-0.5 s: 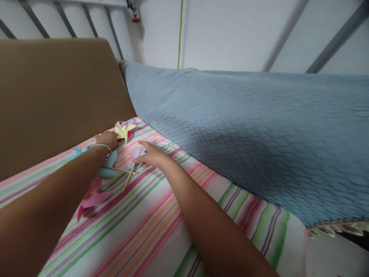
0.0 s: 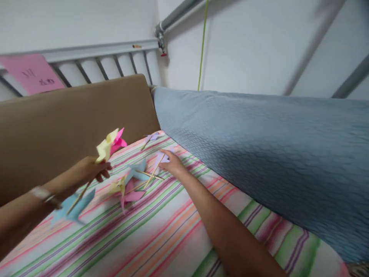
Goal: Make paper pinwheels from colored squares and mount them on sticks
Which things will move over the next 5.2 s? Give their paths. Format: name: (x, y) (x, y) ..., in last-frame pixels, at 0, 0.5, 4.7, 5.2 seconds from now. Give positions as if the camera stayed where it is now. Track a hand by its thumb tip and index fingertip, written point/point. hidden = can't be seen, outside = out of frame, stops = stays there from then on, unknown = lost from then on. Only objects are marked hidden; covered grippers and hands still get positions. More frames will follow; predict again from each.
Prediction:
bunch of yellow, pink and blue paper pinwheels: (99, 163) (98, 218) hidden hidden
lavender paper pinwheel on a stick: (161, 159) (138, 170) hidden hidden
left hand: (114, 162)/(112, 169) (110, 191)/(114, 190) unknown
right hand: (159, 165)/(158, 151) (127, 180)/(131, 168) unknown

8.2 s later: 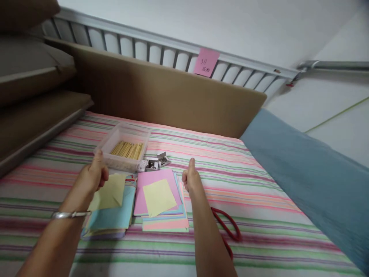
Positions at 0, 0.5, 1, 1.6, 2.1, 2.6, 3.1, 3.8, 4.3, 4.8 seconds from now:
yellow paper square: (159, 197) (159, 197) (159, 197) (157, 197) (154, 188) (145, 183) (139, 188) (123, 182) (127, 179) (134, 185)
left hand: (101, 151)/(107, 177) (90, 154)/(97, 181) (90, 183)/(83, 178) (132, 182)/(134, 179) (130, 177)/(133, 174) (142, 188)/(144, 186) (123, 179)/(137, 172) (123, 180)/(126, 171) (129, 181)/(133, 176) (135, 188)/(141, 186)

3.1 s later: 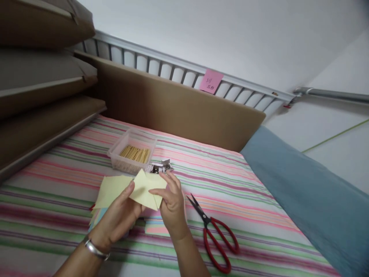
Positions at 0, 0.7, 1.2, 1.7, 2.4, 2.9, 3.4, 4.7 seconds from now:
yellow paper square: (148, 189) (132, 183) (136, 181) (143, 186) (153, 183) (137, 186) (109, 184) (106, 180)
red-handled scissors: (213, 232) (213, 232) (213, 232) (213, 232) (213, 232) (207, 225) (216, 239) hidden
left hand: (136, 179)/(147, 175) (133, 181)/(135, 173) (139, 182)/(142, 178) (144, 189)/(148, 188) (137, 180)/(145, 180) (139, 185)/(140, 180) (116, 184)/(118, 178) (108, 179)/(112, 176)
right hand: (161, 191)/(149, 192) (146, 197)/(140, 197) (143, 196)/(141, 198) (159, 189)/(168, 169) (165, 194)/(157, 193) (204, 221)/(201, 212) (221, 246)/(223, 226) unknown

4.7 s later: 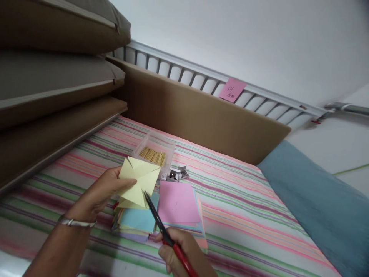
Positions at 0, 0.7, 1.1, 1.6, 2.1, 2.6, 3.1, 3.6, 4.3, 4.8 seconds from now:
yellow paper square: (138, 182) (142, 180) (143, 180) (144, 180) (143, 181) (143, 181) (133, 177) (170, 225) (157, 183) (136, 180)
red-handled scissors: hidden (167, 236) (167, 234) (167, 236) (167, 236) (166, 236) (176, 236) (205, 222) (198, 220) (169, 237)
left hand: (139, 181)/(141, 177) (144, 180)/(143, 175) (145, 180)/(145, 174) (147, 181)/(145, 175) (145, 182)/(145, 176) (145, 182)/(145, 176) (137, 179)/(138, 173) (171, 224)/(176, 215) (166, 188)/(163, 184) (141, 182)/(142, 179)

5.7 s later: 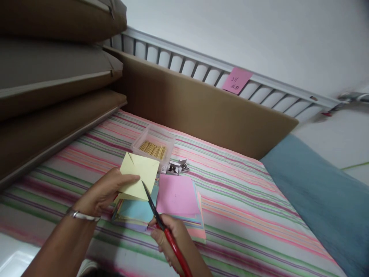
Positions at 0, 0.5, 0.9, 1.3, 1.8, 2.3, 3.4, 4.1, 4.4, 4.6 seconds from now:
yellow paper square: (138, 175) (138, 175) (136, 173) (158, 200) (189, 194) (143, 167) (144, 175) (151, 188) (175, 211) (184, 198)
red-handled scissors: (164, 229) (164, 229) (165, 231) (197, 213) (211, 208) (177, 219) (168, 225) (197, 213) (200, 212) (209, 209)
left hand: (144, 178)/(145, 176) (143, 178)/(144, 178) (140, 175)/(141, 172) (159, 202)/(165, 198) (183, 192)/(184, 190) (147, 170)/(147, 167) (147, 175)/(148, 174) (152, 188)/(156, 185) (177, 202)/(179, 204) (182, 194)/(186, 193)
right hand: (148, 230)/(148, 228) (148, 228)/(149, 229) (150, 229)/(149, 231) (183, 212)/(184, 193) (198, 199)/(200, 190) (170, 221)/(163, 213) (153, 226)/(152, 223) (183, 210)/(185, 191) (186, 209)/(187, 195) (196, 201)/(197, 191)

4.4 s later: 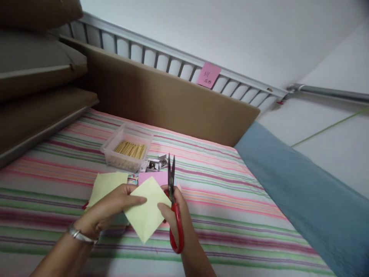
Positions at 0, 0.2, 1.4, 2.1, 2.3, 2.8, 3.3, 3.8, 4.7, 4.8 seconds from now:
yellow paper square: (148, 208) (157, 194) (112, 180) (113, 181) (112, 181) (111, 181) (127, 226) outside hidden hidden
red-handled scissors: (174, 204) (182, 199) (146, 226) (146, 228) (145, 227) (146, 231) (190, 243) outside hidden hidden
left hand: (148, 199)/(152, 201) (154, 189)/(160, 188) (117, 179)/(120, 174) (118, 180)/(120, 177) (117, 181)/(120, 177) (115, 179)/(118, 176) (131, 226)/(136, 214) outside unknown
right hand: (159, 203)/(162, 190) (169, 194)/(171, 185) (128, 233)/(130, 229) (128, 232)/(129, 230) (128, 232)/(129, 231) (131, 236)/(131, 233) (172, 251)/(170, 225) outside unknown

